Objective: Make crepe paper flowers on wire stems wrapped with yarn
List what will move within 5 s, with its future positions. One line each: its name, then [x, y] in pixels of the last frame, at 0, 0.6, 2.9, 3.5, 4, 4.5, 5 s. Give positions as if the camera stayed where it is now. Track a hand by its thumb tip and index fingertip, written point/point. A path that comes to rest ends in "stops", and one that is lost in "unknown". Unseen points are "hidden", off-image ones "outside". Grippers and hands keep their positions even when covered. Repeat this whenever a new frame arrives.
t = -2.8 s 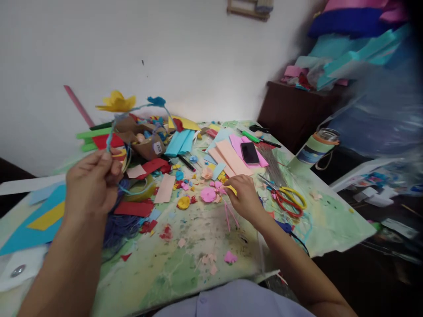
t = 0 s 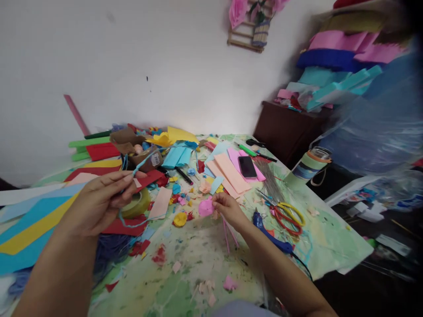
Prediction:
blue yarn-wrapped stem with paper flowers: [159, 148] [157, 146] [193, 167] [182, 157] [191, 161] [200, 166] [208, 170]
pink crepe paper flower: [206, 207] [211, 208] [172, 182] [188, 205] [192, 222] stops
blue hot glue gun: [266, 232] [266, 232] [266, 232] [266, 232] [266, 232] [261, 233] [294, 218]
left hand: [135, 179]/[142, 175] [132, 180]/[142, 172] [166, 194]/[167, 188] [160, 186]/[157, 180] unknown
right hand: [212, 202]/[213, 203] [214, 203]/[214, 199] [176, 200]/[169, 194] [190, 214]/[189, 214] [216, 233]/[208, 227] [277, 249]/[266, 232] [283, 224]/[283, 217]

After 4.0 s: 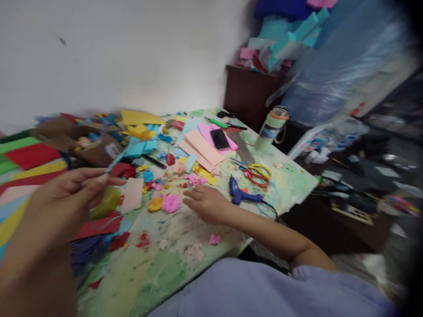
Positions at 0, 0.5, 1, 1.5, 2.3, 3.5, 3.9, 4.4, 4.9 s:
blue yarn-wrapped stem with paper flowers: [146, 141] [158, 144] [169, 147] [196, 149] [193, 151] [137, 148] [141, 131] [158, 136] [159, 139]
pink crepe paper flower: [171, 203] [171, 203] [171, 203] [171, 203] [171, 203] [171, 203] [171, 210] [147, 155] [154, 161]
blue hot glue gun: [241, 194] [238, 195] [260, 174] [212, 196] [206, 191] [235, 188] stops
right hand: [195, 206]/[187, 203] [251, 203]/[242, 192] [250, 181]/[251, 175] [205, 218]/[210, 198] [199, 204]/[209, 198] [185, 193]/[187, 189] [174, 202]/[174, 204] [153, 155]/[159, 160] [151, 165]/[156, 166]

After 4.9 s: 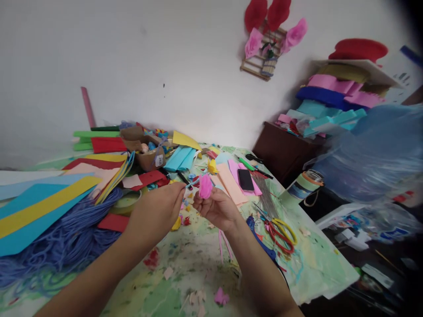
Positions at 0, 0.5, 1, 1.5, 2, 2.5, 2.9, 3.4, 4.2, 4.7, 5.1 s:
blue yarn-wrapped stem with paper flowers: [211, 169] [211, 170] [211, 171] [212, 172] [212, 174] [212, 175] [212, 176] [213, 174] [220, 178] [211, 158] [221, 163]
pink crepe paper flower: [206, 187] [203, 186] [202, 187] [202, 187] [201, 188] [202, 189] [203, 188] [193, 179] [200, 185] [189, 169] [199, 173]
left hand: [182, 191]/[182, 190] [182, 193]/[184, 190] [181, 194]/[184, 190] [181, 194]/[186, 189] [181, 194]/[184, 191] [182, 197]/[185, 194] [184, 195]/[187, 193] [180, 187]/[183, 193] [190, 194]/[188, 199] [183, 183]/[180, 182] [190, 188]/[187, 182]
right hand: [203, 190]/[203, 191] [202, 189]/[201, 188] [204, 189]/[203, 187] [202, 188]/[203, 186] [198, 190]/[201, 188] [198, 189]/[200, 184] [203, 187]/[204, 189] [212, 185]/[212, 191] [200, 195]/[195, 183] [193, 207]/[189, 203] [191, 199]/[184, 195]

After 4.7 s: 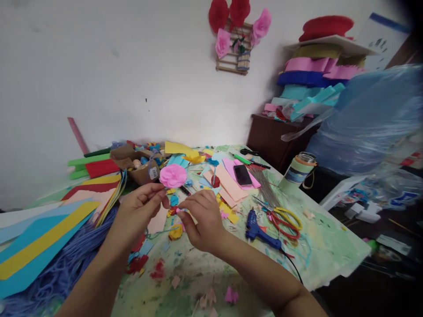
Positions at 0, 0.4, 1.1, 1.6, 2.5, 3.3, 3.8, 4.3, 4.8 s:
blue yarn-wrapped stem with paper flowers: [194, 162] [204, 165] [229, 162] [234, 165] [196, 167] [224, 184] [218, 172] [201, 181] [202, 184]
pink crepe paper flower: [173, 176] [183, 178] [212, 170] [216, 169] [175, 163] [212, 178] [198, 166] [206, 172] [209, 177]
left hand: [169, 191]/[168, 190] [175, 195]/[174, 190] [195, 200]/[193, 199] [193, 197]/[193, 202] [144, 183]/[146, 188] [176, 195]/[172, 205] [160, 185]/[161, 192] [169, 190]/[169, 196] [172, 194]/[171, 199]
right hand: [180, 213]/[177, 209] [179, 205]/[173, 203] [200, 187]/[201, 191] [203, 183]/[204, 188] [209, 180]/[207, 185] [183, 204]/[174, 186] [178, 211]/[171, 194] [205, 184]/[207, 175] [214, 178]/[210, 178]

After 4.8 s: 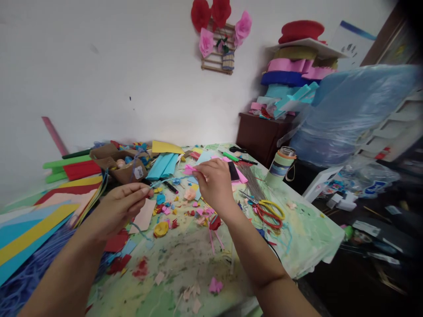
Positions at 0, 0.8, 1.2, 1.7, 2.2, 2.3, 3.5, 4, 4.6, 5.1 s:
blue yarn-wrapped stem with paper flowers: [183, 178] [180, 184] [174, 185] [169, 187] [168, 186] [168, 186] [171, 185] [178, 173] [184, 162] [189, 163]
pink crepe paper flower: [190, 170] [184, 174] [177, 177] [172, 180] [173, 180] [173, 180] [175, 177] [156, 168] [132, 158] [143, 157]
right hand: [194, 171]/[191, 171] [188, 175]/[184, 177] [185, 179]/[177, 180] [181, 185]/[172, 183] [181, 186]/[170, 186] [181, 186]/[170, 186] [185, 183]/[175, 180] [218, 179]/[214, 170] [197, 169]/[197, 169] [200, 167]/[200, 166]

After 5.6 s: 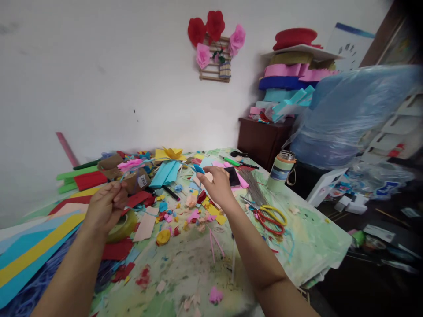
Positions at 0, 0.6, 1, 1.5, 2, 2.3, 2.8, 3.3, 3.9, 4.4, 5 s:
blue yarn-wrapped stem with paper flowers: [172, 158] [178, 157] [178, 159] [179, 164] [181, 161] [182, 160] [185, 158] [182, 165] [156, 204] [145, 219] [146, 186]
pink crepe paper flower: [130, 164] [139, 165] [142, 167] [147, 169] [147, 168] [147, 168] [148, 165] [136, 174] [126, 196] [125, 200] [118, 185]
left hand: [126, 183]/[126, 185] [133, 184]/[136, 185] [134, 187]/[135, 186] [132, 190]/[138, 187] [133, 190]/[139, 188] [134, 190]/[139, 188] [137, 187]/[143, 184] [133, 186]/[135, 186] [125, 195]/[134, 187] [129, 202]/[139, 185] [124, 193]/[129, 186]
right hand: [197, 174]/[201, 170] [204, 173]/[206, 183] [199, 179]/[203, 189] [198, 183]/[200, 192] [204, 177]/[203, 186] [206, 177]/[205, 186] [205, 177]/[202, 185] [202, 175]/[200, 183] [203, 176]/[197, 174] [193, 184]/[200, 193] [203, 176]/[198, 177]

